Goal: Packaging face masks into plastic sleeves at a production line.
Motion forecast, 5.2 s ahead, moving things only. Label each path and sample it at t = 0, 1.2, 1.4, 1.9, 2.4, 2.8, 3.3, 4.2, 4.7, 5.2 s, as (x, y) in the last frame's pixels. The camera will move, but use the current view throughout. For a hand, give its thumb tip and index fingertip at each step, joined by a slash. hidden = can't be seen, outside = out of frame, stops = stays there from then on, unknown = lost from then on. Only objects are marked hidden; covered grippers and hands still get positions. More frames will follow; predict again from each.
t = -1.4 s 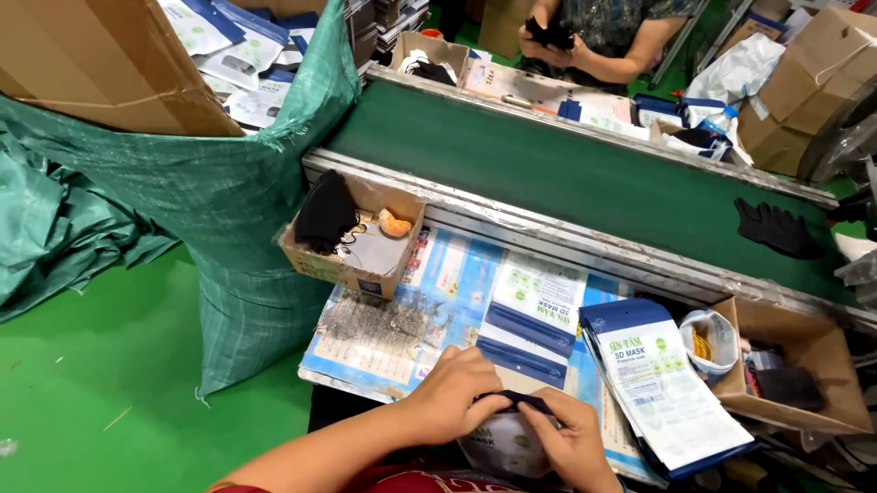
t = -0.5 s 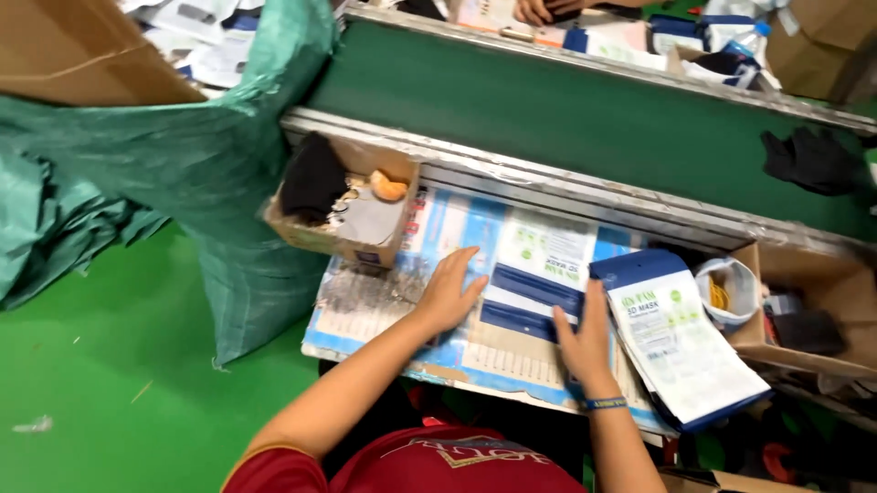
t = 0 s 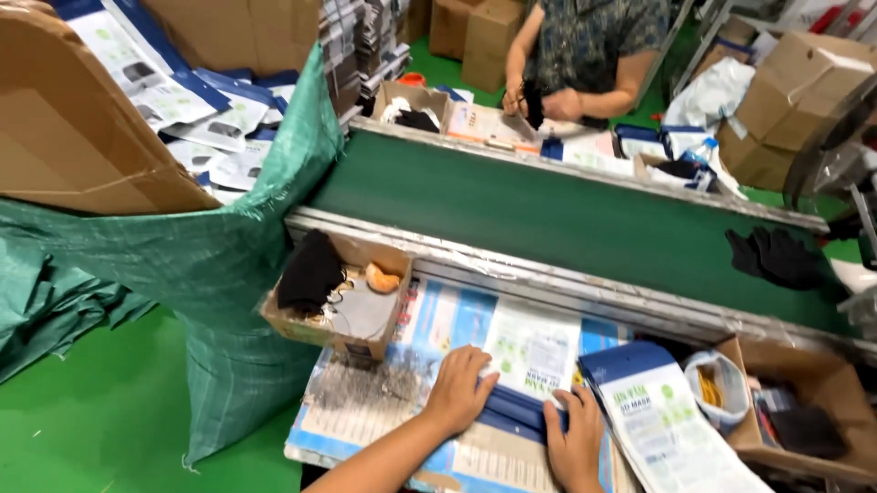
stack of black face masks: (781, 257) (781, 257) (781, 257) (781, 257) (781, 257) (689, 232) (548, 245) (542, 208) (521, 350) (459, 461)
left hand: (492, 377)/(486, 363) (490, 382)/(487, 368) (491, 381)/(489, 367) (491, 383)/(490, 368) (488, 381)/(488, 367) (489, 376)/(487, 361) (497, 396)/(493, 380) (553, 217)/(528, 208) (512, 355)/(511, 312) (460, 476)/(453, 405)
right hand: (547, 409)/(561, 393) (538, 411)/(559, 387) (539, 411)/(560, 387) (540, 411)/(563, 387) (541, 406)/(559, 381) (683, 239)/(714, 236) (546, 263)/(565, 260) (545, 236)/(569, 220) (558, 379)/(548, 358) (466, 469)/(471, 436)

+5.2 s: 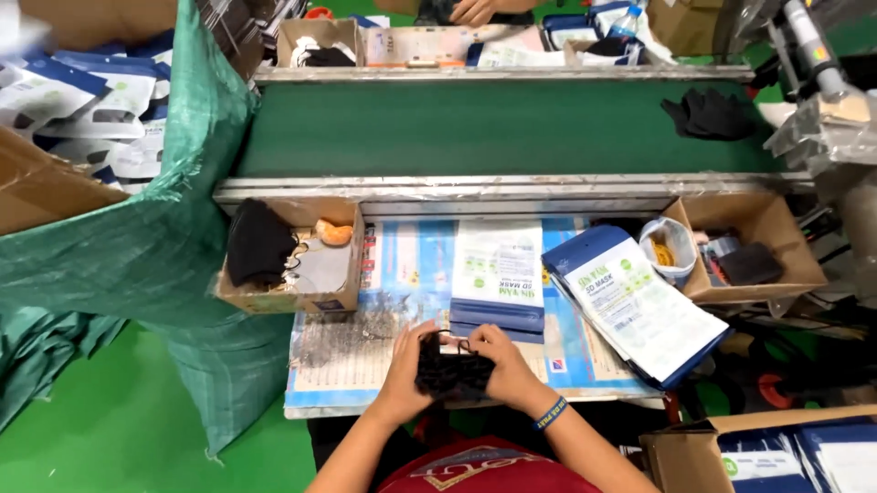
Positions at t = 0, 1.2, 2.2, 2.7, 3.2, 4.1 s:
stack of black face masks: (454, 370) (462, 409) (487, 405) (482, 411) (465, 398) (438, 357)
white and blue mask sleeve: (497, 271) (497, 271) (501, 273) (495, 276) (492, 280) (510, 302)
left hand: (455, 381)/(433, 322) (436, 395)/(442, 387) (486, 389)/(485, 370) (487, 393)/(487, 377) (472, 381)/(471, 354) (445, 326)/(445, 306)
right hand: (459, 373)/(457, 344) (514, 323)/(506, 298) (495, 308)/(491, 296) (501, 307)/(492, 297) (490, 307)/(478, 295) (469, 332)/(463, 305)

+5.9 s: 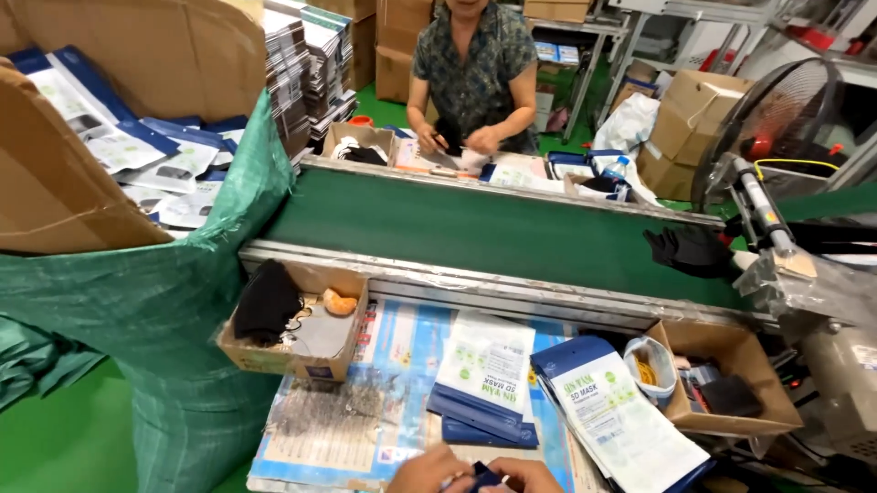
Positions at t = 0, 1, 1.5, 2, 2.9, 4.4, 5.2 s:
white and blue mask sleeve: (480, 481) (162, 105) (128, 123) stops
stack of black face masks: (688, 251) (688, 251) (688, 251) (688, 251) (508, 201) (457, 425) (507, 436)
left hand: (468, 478)/(466, 453) (283, 309)/(281, 282) (420, 457)/(425, 362) (421, 310)/(413, 272) (474, 226)/(451, 218) (429, 454)/(451, 388) (465, 333)/(474, 279)
right hand: (487, 492)/(482, 485) (547, 452)/(543, 437) (546, 447)/(520, 398) (588, 352)/(550, 318) (519, 230)/(539, 222) (465, 469)/(466, 442) (509, 458)/(512, 448)

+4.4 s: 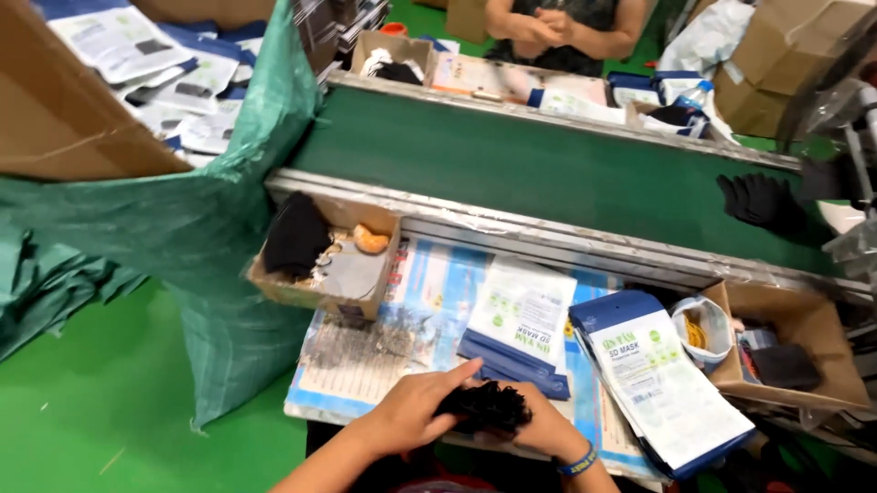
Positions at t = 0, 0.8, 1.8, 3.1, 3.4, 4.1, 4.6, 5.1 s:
stack of black face masks: (484, 408) (529, 400) (486, 443) (385, 473) (372, 458) (478, 434) (476, 447) (485, 438)
left hand: (452, 420)/(476, 357) (491, 292)/(502, 232) (477, 434)/(480, 386) (363, 472)/(389, 454) (360, 461)/(400, 422) (478, 429)/(496, 380) (482, 437)/(490, 410) (493, 431)/(493, 402)
right hand: (488, 431)/(489, 404) (531, 413)/(535, 403) (485, 433)/(498, 396) (556, 364)/(494, 341) (643, 337)/(576, 293) (504, 380)/(500, 362) (514, 363)/(507, 347) (511, 370)/(509, 360)

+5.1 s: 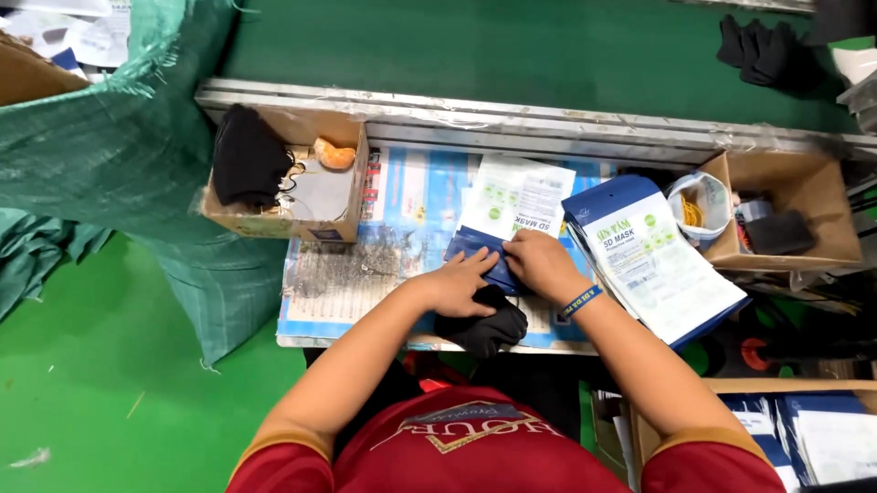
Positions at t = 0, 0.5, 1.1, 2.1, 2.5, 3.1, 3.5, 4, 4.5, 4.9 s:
stack of black face masks: (484, 323) (482, 331) (468, 264) (430, 254) hidden hidden hidden hidden hidden hidden
white and blue mask sleeve: (515, 210) (504, 211) (509, 215) (494, 240) (477, 332) (499, 376) (511, 370) (243, 90) outside outside
left hand: (491, 317)/(490, 290) (491, 325)/(497, 301) (464, 259)/(481, 235) (457, 258)/(462, 241) (490, 337)/(511, 313) (492, 348)/(490, 304) (505, 332)/(490, 327) (334, 215)/(338, 199) (347, 242)/(343, 204) (356, 279)/(408, 226)
right hand: (508, 258)/(506, 248) (513, 249)/(512, 241) (521, 232)/(506, 223) (455, 293)/(453, 245) (466, 370)/(459, 309) (517, 337)/(511, 327) (566, 323)/(558, 316) (560, 291)/(560, 279) (591, 278)/(598, 258) (655, 276)/(587, 266)

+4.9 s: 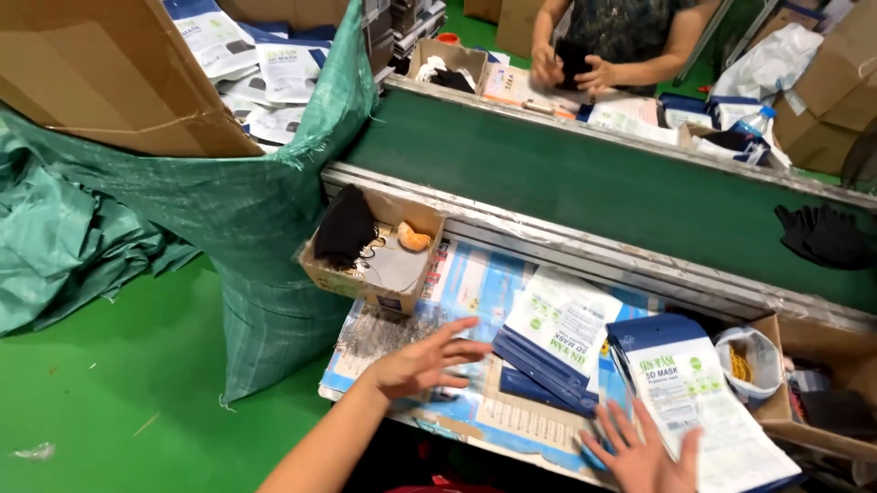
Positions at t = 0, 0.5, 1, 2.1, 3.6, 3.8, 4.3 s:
stack of black face masks: (826, 237) (826, 237) (826, 237) (826, 237) (589, 164) (595, 173) (502, 368)
left hand: (425, 355)/(473, 320) (438, 376)/(470, 330) (546, 214)/(535, 156) (494, 381)/(486, 334) (575, 178)/(540, 171) (584, 198)/(561, 168) (477, 386)/(471, 308)
right hand: (701, 422)/(631, 398) (681, 422)/(611, 388) (686, 294)/(732, 253) (565, 402)/(608, 379) (583, 201)/(599, 191) (598, 196)/(614, 185) (503, 398)/(499, 358)

